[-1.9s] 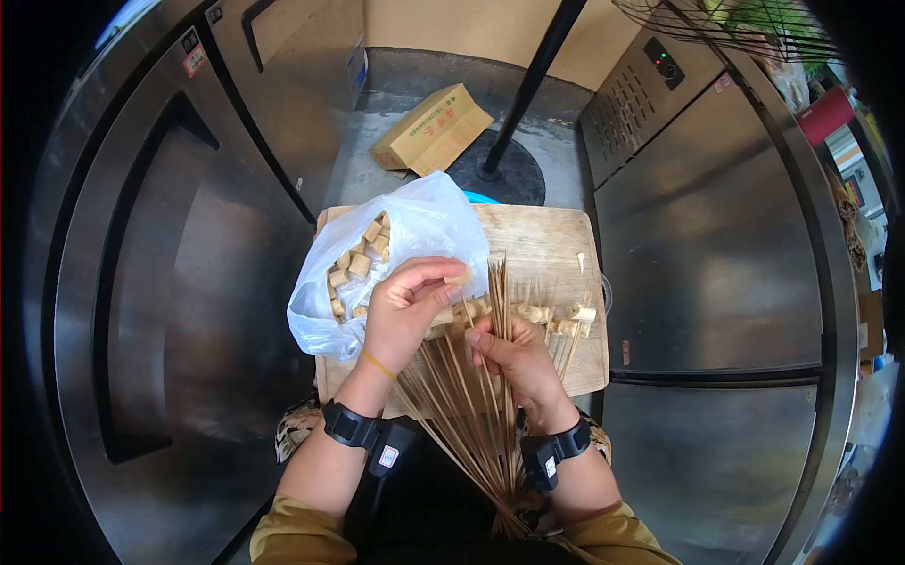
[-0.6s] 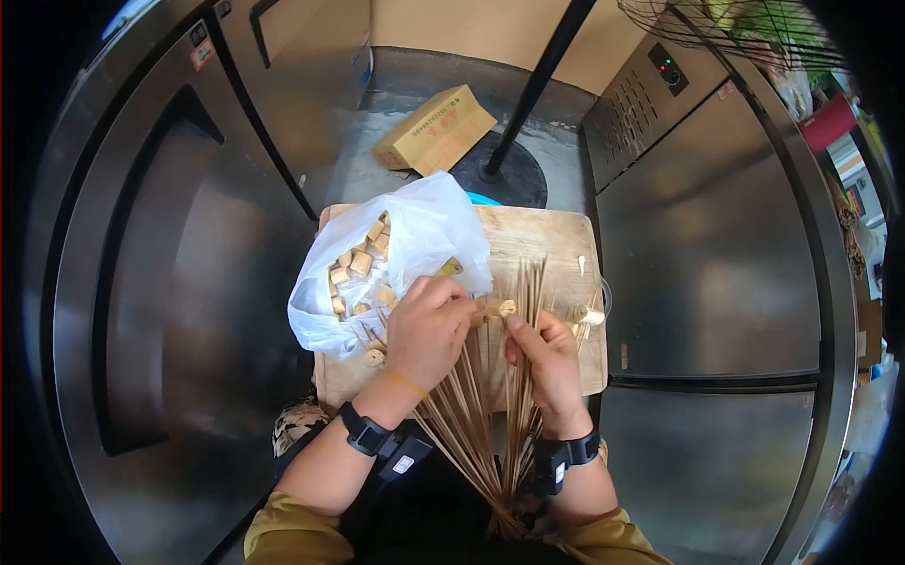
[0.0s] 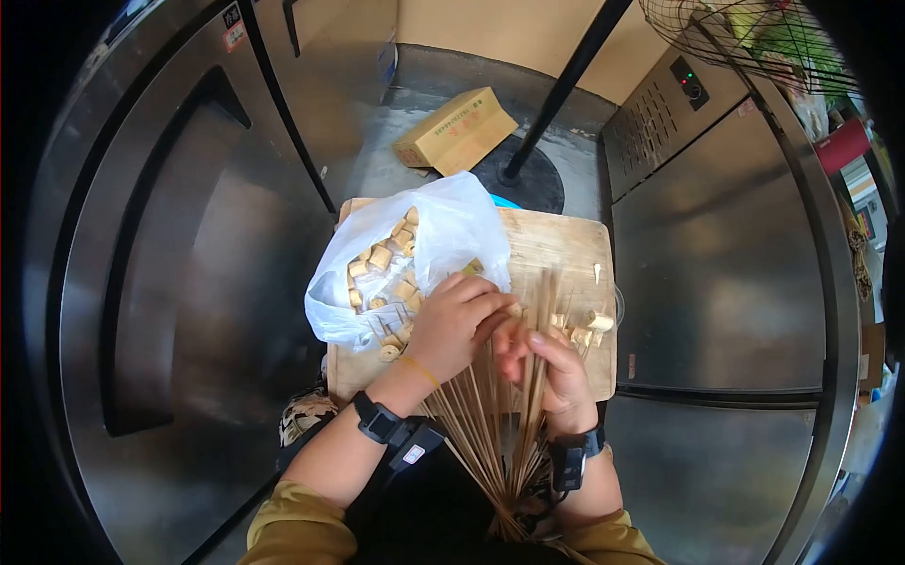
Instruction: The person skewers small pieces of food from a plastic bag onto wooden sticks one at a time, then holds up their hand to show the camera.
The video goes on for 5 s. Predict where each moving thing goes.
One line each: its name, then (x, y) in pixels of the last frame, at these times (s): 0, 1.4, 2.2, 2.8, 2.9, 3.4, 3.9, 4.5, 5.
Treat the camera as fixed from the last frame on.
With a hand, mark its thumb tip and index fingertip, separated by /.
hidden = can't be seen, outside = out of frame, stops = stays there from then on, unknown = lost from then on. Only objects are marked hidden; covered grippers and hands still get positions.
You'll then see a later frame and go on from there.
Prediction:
beige tofu roll piece: hidden (447, 268) (476, 280) (496, 307) (494, 305) (485, 308) hidden hidden hidden
beige tofu roll piece: hidden hidden hidden hidden hidden hidden hidden (415, 270) (461, 262)
left hand: (494, 313)/(502, 302) (444, 271)/(449, 253) (471, 293)/(473, 267) (488, 318)/(492, 299) (483, 316)/(488, 297) (481, 313)/(482, 300) (355, 268)/(360, 254) (416, 279)/(416, 266) (458, 276)/(460, 248)
right hand: (533, 332)/(517, 338) (493, 330)/(491, 331) (489, 330)/(488, 331) (495, 326)/(496, 324) (502, 329)/(505, 324) (536, 334)/(517, 330) (509, 328)/(488, 319) (501, 331)/(498, 330) (483, 338)/(482, 340)

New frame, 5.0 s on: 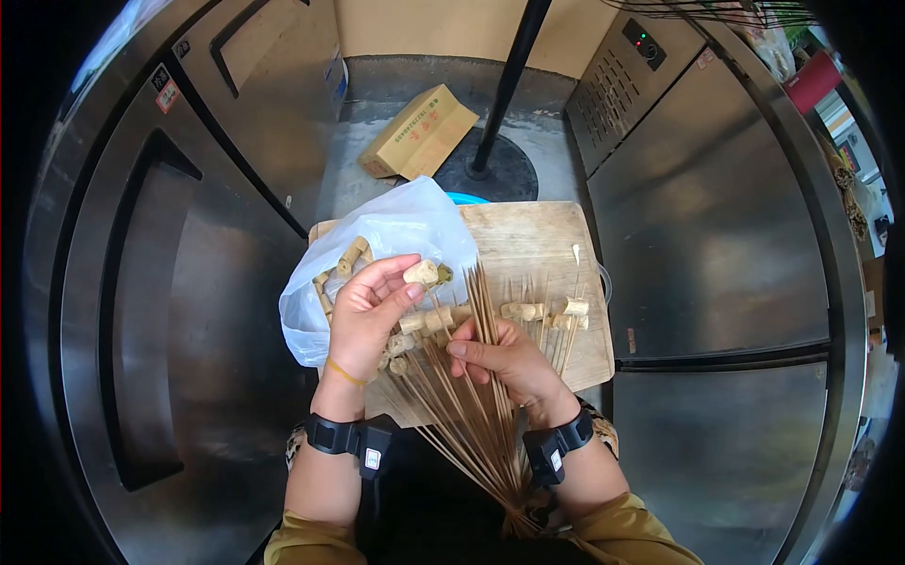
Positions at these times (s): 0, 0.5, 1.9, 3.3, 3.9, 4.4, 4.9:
bundle of wooden skewers: (493, 362) (491, 362) (521, 362) (507, 369) (505, 362) (493, 353) (499, 355)
beige tofu roll piece: (420, 273) (420, 280) (476, 311) hidden hidden hidden hidden
beige tofu roll piece: hidden hidden hidden hidden (354, 271) (353, 304) (397, 283)
left hand: (418, 287)/(417, 258) (411, 290)/(419, 266) (464, 323)/(474, 302) (341, 323)/(325, 293) (354, 274)/(351, 260) (349, 271)/(356, 257) (400, 290)/(397, 271)
right hand: (454, 345)/(454, 347) (453, 345)/(454, 349) (496, 321)/(500, 322) (479, 328)/(479, 331) (473, 329)/(476, 330) stops

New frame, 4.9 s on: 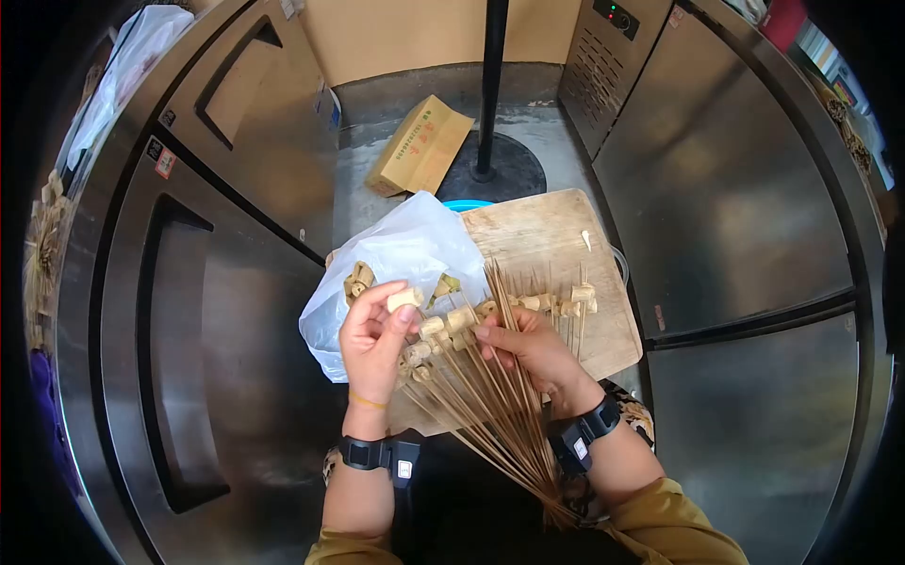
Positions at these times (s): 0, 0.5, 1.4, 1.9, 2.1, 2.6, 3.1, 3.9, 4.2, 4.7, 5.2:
beige tofu roll piece: (404, 299) (433, 279) (447, 289) (484, 310) (478, 308) hidden hidden hidden hidden hidden hidden
left hand: (407, 306)/(403, 288) (421, 282)/(425, 266) (450, 299)/(444, 284) (485, 318)/(484, 306) (476, 319)/(475, 304) (381, 302)/(379, 296) (409, 326)/(400, 298) (331, 285)/(367, 277) (358, 297)/(362, 278) (365, 304)/(366, 285) (470, 338)/(466, 319)
right hand: (481, 329)/(484, 332) (470, 343)/(477, 344) (472, 341)/(480, 344) (485, 331)/(492, 332) (507, 314)/(503, 322) (498, 327)/(484, 342) (502, 331)/(500, 350) (500, 327)/(501, 346) (500, 327)/(497, 343) (500, 324)/(497, 340) (537, 325)/(513, 338)

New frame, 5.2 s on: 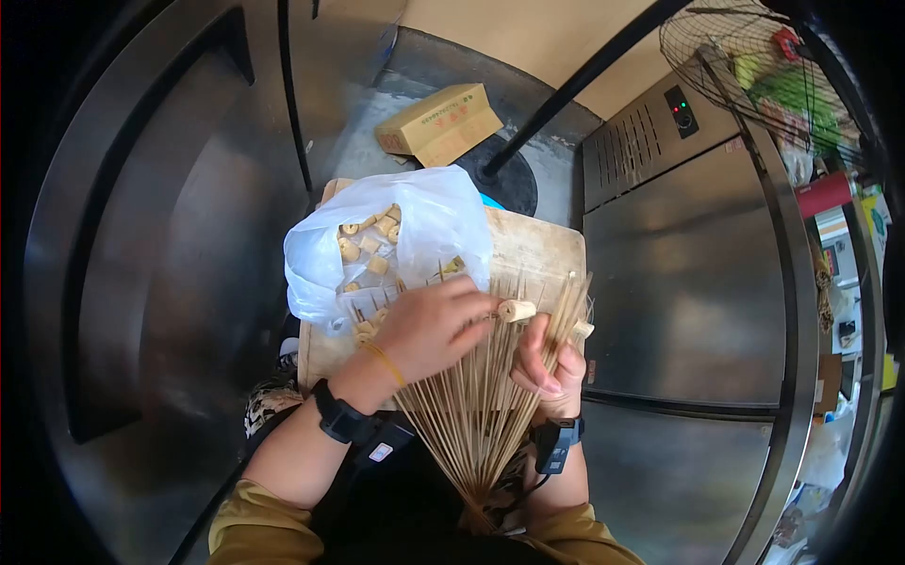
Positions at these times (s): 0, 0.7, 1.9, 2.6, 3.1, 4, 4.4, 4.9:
bundle of wooden skewers: (544, 364) (535, 366) (543, 368) (518, 361) stops
beige tofu roll piece: hidden hidden hidden (455, 268) (469, 264) (477, 248) stops
left hand: (490, 327)/(491, 308) (506, 351)/(510, 337) (502, 385)/(498, 380) (449, 268)/(466, 248) (456, 247)/(482, 257) (462, 258)/(472, 232) stops
right hand: (567, 339)/(538, 342) (524, 321)/(516, 312) (540, 329)/(533, 330) (503, 319)/(497, 320) (500, 320)/(497, 318) (499, 319)/(492, 320) (497, 319)/(494, 318) (497, 323)/(495, 328)

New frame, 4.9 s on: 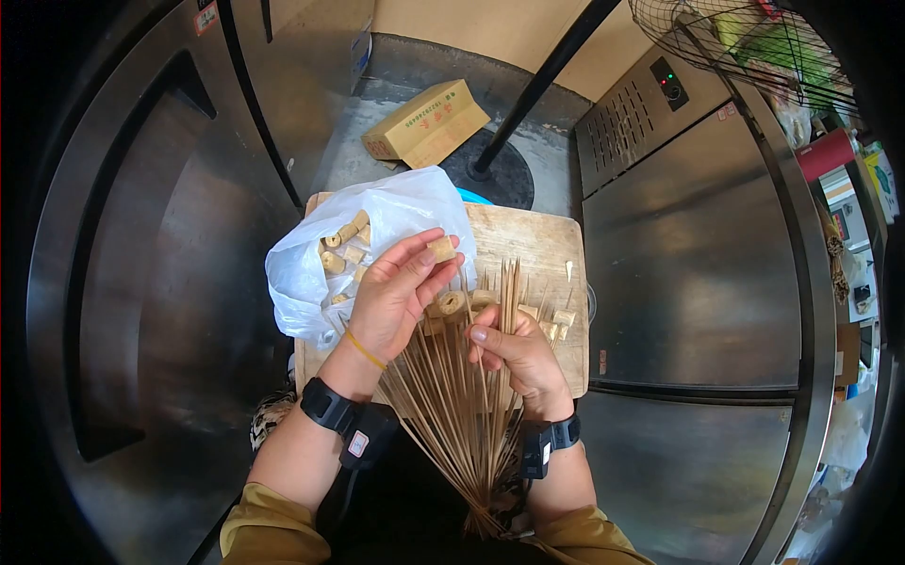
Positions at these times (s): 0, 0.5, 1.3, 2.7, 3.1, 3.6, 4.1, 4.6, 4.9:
beige tofu roll piece: (440, 249) (440, 248) (440, 247) (478, 298) hidden hidden hidden hidden hidden
beige tofu roll piece: hidden hidden hidden hidden hidden hidden (392, 275) (475, 285) (473, 271)
left hand: (429, 255)/(442, 233) (427, 252)/(440, 233) (425, 249)/(438, 231) (467, 300)/(466, 285) (363, 273)/(360, 263) (364, 281)/(365, 276) (393, 268)/(392, 258) (474, 288)/(479, 269) (469, 275)/(476, 254)
right hand: (476, 325)/(475, 330) (470, 327)/(472, 331) (464, 330)/(466, 334) (515, 315)/(496, 322) (507, 318)/(491, 325) (502, 321)/(493, 323) (500, 319)/(498, 330) (493, 325)/(498, 327) (485, 328)/(484, 328)

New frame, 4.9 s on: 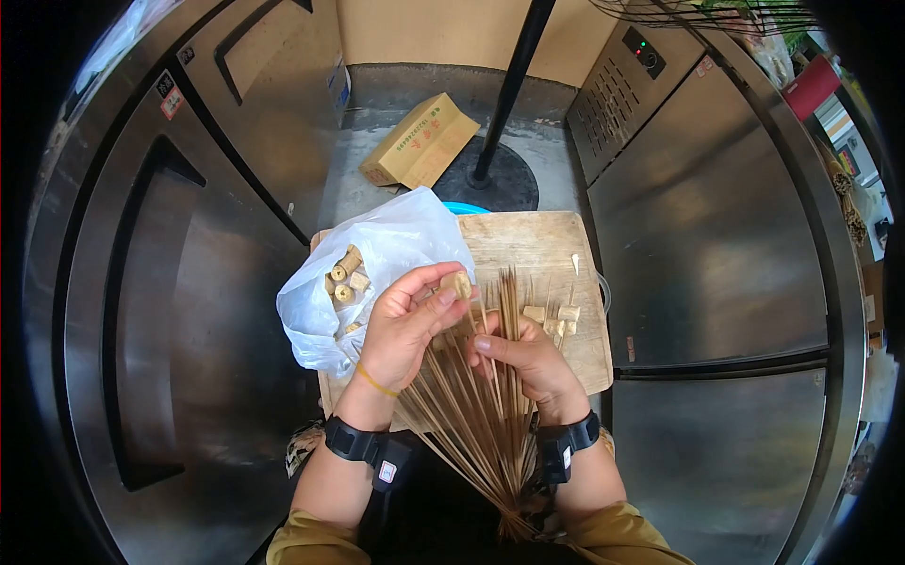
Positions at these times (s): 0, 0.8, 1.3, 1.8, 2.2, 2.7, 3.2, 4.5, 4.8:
beige tofu roll piece: (455, 285) (446, 280) (468, 297) (481, 316) (475, 309) hidden hidden hidden hidden
left hand: (450, 290)/(457, 268) (443, 295)/(440, 267) (461, 309)/(463, 289) (478, 325)/(474, 314) (471, 319)/(471, 303) (464, 320)/(467, 302) (476, 326)/(477, 303) (470, 329)/(471, 300) (477, 327)/(480, 301)
right hand: (477, 337)/(478, 337) (466, 340)/(466, 344) (473, 339)/(474, 344) (477, 334)/(482, 337) (477, 331)/(480, 332) (499, 339)/(476, 353) (496, 329)/(479, 351) stops

